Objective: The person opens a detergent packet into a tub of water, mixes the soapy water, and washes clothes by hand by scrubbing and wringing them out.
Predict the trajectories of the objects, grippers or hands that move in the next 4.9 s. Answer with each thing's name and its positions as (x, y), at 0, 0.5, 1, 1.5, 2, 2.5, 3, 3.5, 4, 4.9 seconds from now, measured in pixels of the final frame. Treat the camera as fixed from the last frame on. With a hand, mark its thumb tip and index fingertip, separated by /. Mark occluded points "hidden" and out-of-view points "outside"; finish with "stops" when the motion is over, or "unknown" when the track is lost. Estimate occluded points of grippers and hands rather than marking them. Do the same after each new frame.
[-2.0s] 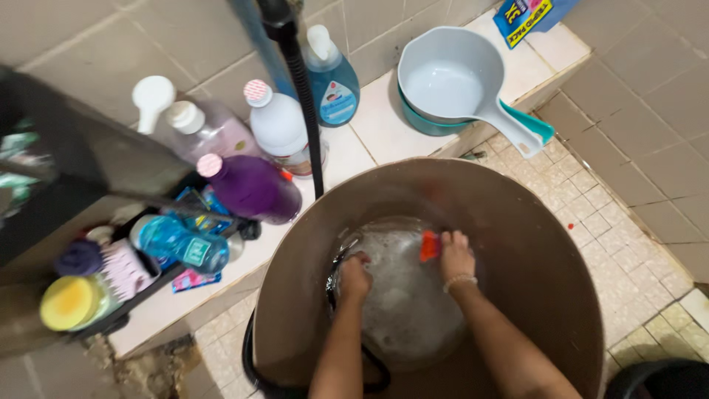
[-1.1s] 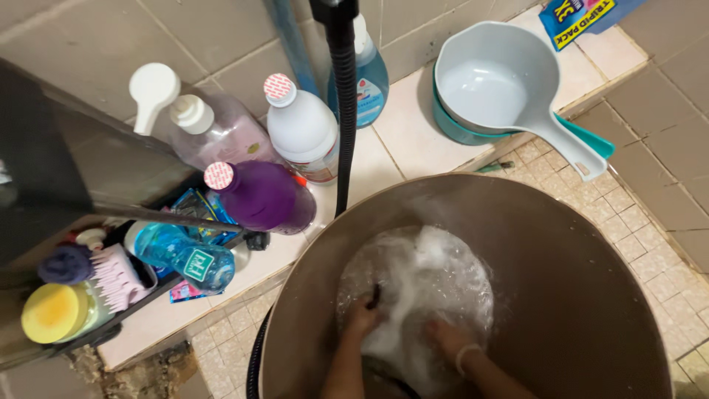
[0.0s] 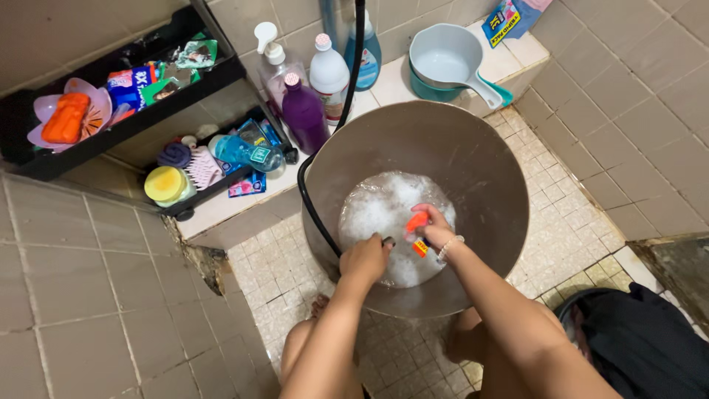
torn orange detergent packet: (418, 229) (415, 223) (412, 229) (414, 229) (410, 223) (409, 236) (404, 230) (401, 218) stops
black hose with spray nozzle: (304, 177) (310, 181) (369, 169) (374, 164) stops
right hand: (416, 231)/(414, 212) (415, 226)/(414, 204) (414, 224)/(407, 220) (415, 225)/(411, 212) (409, 230)/(406, 207) (413, 226)/(406, 220) (409, 236)/(401, 210) (407, 223)/(399, 203) (409, 228)/(407, 211) (403, 230)/(400, 212)

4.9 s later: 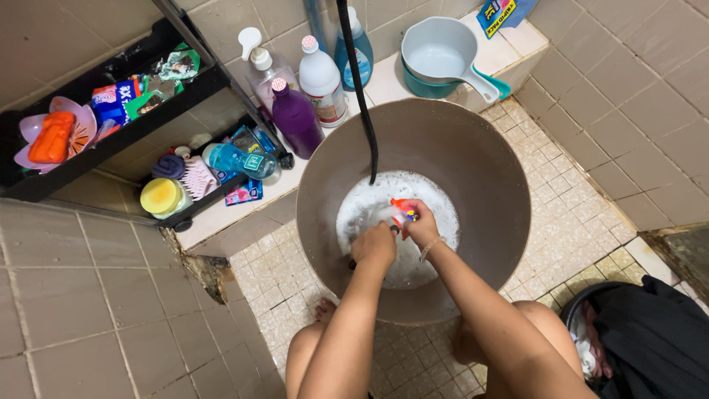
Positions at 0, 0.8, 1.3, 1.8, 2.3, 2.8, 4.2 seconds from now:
torn orange detergent packet: (404, 215) (403, 215) (406, 212) (405, 214) (405, 214) (414, 218) (426, 219)
right hand: (404, 224)/(401, 206) (405, 221)/(399, 201) (415, 202)/(407, 189) (411, 209)/(407, 194) (406, 220)/(400, 211) (411, 217)/(409, 213) (424, 202)/(424, 200)

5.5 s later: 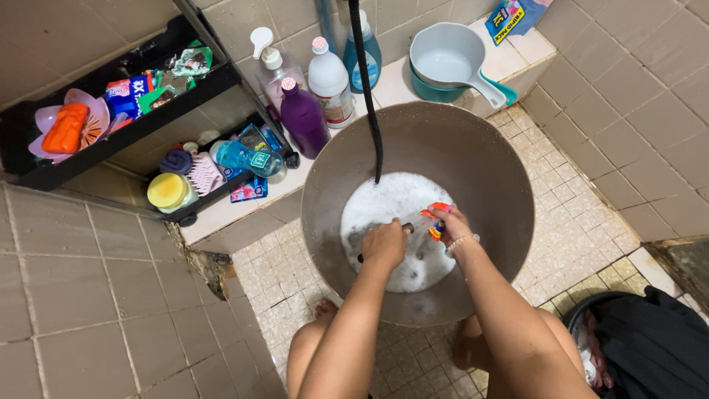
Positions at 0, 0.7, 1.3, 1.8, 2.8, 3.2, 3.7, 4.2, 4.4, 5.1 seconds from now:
torn orange detergent packet: (435, 218) (439, 197) (417, 189) (309, 158) (166, 49) stops
blue and orange detergent sachet: (127, 100) (127, 100) (127, 100) (127, 100) (122, 93) (125, 89) (122, 96) (118, 95) (88, 60) (138, 47)
black hose with spray nozzle: (379, 161) (379, 158) (374, 148) (366, 124) (362, 86) (366, 90) (361, 91) (360, 93) (360, 88) (375, 93)
left hand: (407, 230)/(397, 231) (407, 233)/(400, 234) (386, 220)/(377, 223) (346, 204)/(341, 213) (354, 208)/(356, 213) (352, 213)/(356, 214) (354, 209)/(355, 214) (354, 207)/(355, 216) (358, 210)/(353, 215) (374, 208)/(366, 215)
right hand: (432, 208)/(435, 209) (442, 198)/(440, 189) (414, 186)/(420, 203) (311, 174)/(298, 147) (139, 107)/(128, 67) (145, 90)/(128, 63) (146, 104)/(117, 66) (144, 87)/(128, 76) (120, 63)/(108, 38) (202, 36)/(196, 40)

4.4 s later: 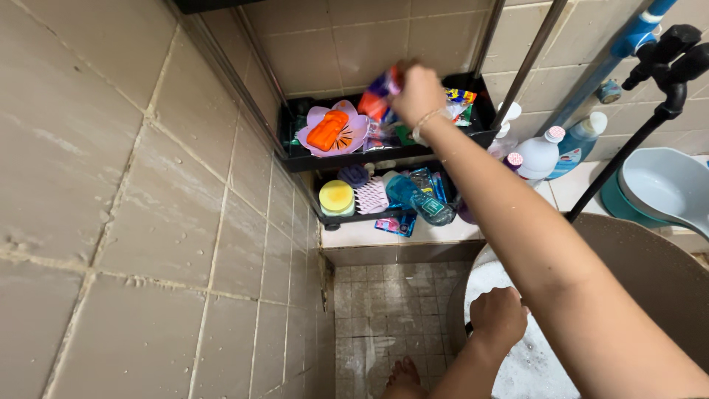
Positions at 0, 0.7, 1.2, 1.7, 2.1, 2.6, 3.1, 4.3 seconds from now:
blue and orange detergent sachet: (380, 95) (471, 118) (694, 266) (669, 331) (658, 338) (681, 336) (691, 363) outside
black hose with spray nozzle: (587, 197) (593, 206) (540, 242) (536, 247) (538, 250) (536, 253) (538, 252) (528, 252)
left hand: (525, 311)/(515, 311) (543, 317)/(527, 318) (556, 338)/(536, 333) (568, 346)/(546, 342) (576, 347)/(557, 337) (566, 346)/(549, 339) (561, 342)/(542, 336) (532, 341)/(530, 340)
right hand: (390, 102)/(393, 81) (515, 121)/(503, 120) outside outside (689, 346)/(698, 343) outside outside outside

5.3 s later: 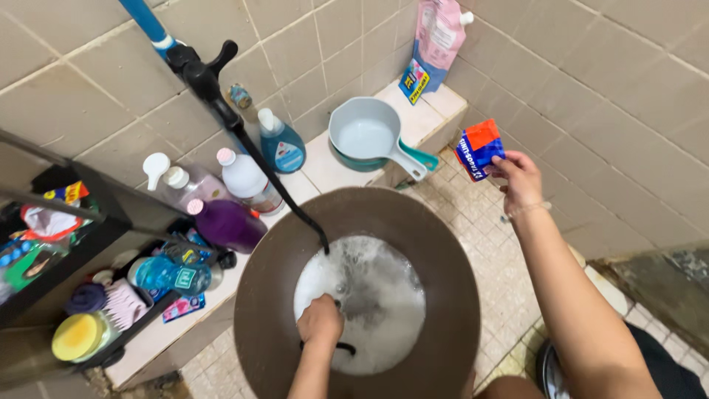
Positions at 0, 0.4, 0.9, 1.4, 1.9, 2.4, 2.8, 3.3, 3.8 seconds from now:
blue and orange detergent sachet: (480, 150) (446, 109) (395, 73) stops
black hose with spray nozzle: (309, 222) (306, 223) (315, 220) (321, 220) (329, 224) (314, 227) stops
light grey water dipper: (367, 130) (367, 130) (367, 130) (367, 130) (367, 130) (367, 130) (366, 131) (382, 102) (438, 102)
left hand: (331, 311)/(330, 309) (332, 296)/(326, 300) (336, 292)/(330, 295) (338, 309)/(332, 310) (348, 339)/(340, 332) (354, 338)/(345, 326) (357, 320)/(347, 307) (352, 304)/(343, 294) (353, 303)/(344, 292)
right hand: (496, 160)/(499, 157) (454, 117)/(461, 113) (410, 125)/(420, 104) (374, 290)/(365, 273) (378, 316)/(373, 308) (373, 281)/(373, 271) (408, 164)/(417, 148) (425, 143)/(428, 134) (443, 141)/(456, 134)

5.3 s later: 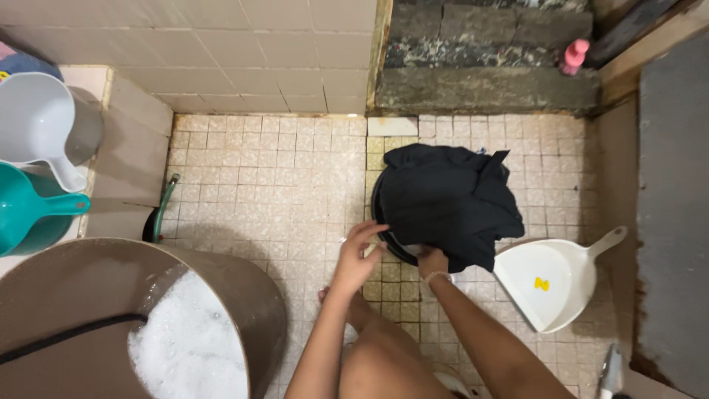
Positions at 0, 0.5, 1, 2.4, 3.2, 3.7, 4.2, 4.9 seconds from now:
white garment: hidden hidden (403, 269) outside (172, 363) (183, 322) (82, 390) (199, 302)
left hand: (383, 246)/(385, 227) (401, 238)/(427, 209) (390, 240)/(425, 212) outside (211, 384)/(194, 359) (164, 352)/(160, 345) outside/(107, 381) (160, 330)/(146, 309)
right hand: (419, 249)/(419, 244) (427, 227)/(417, 220) (408, 249)/(402, 243) outside (136, 367)/(124, 377) outside outside (208, 263)/(189, 248)

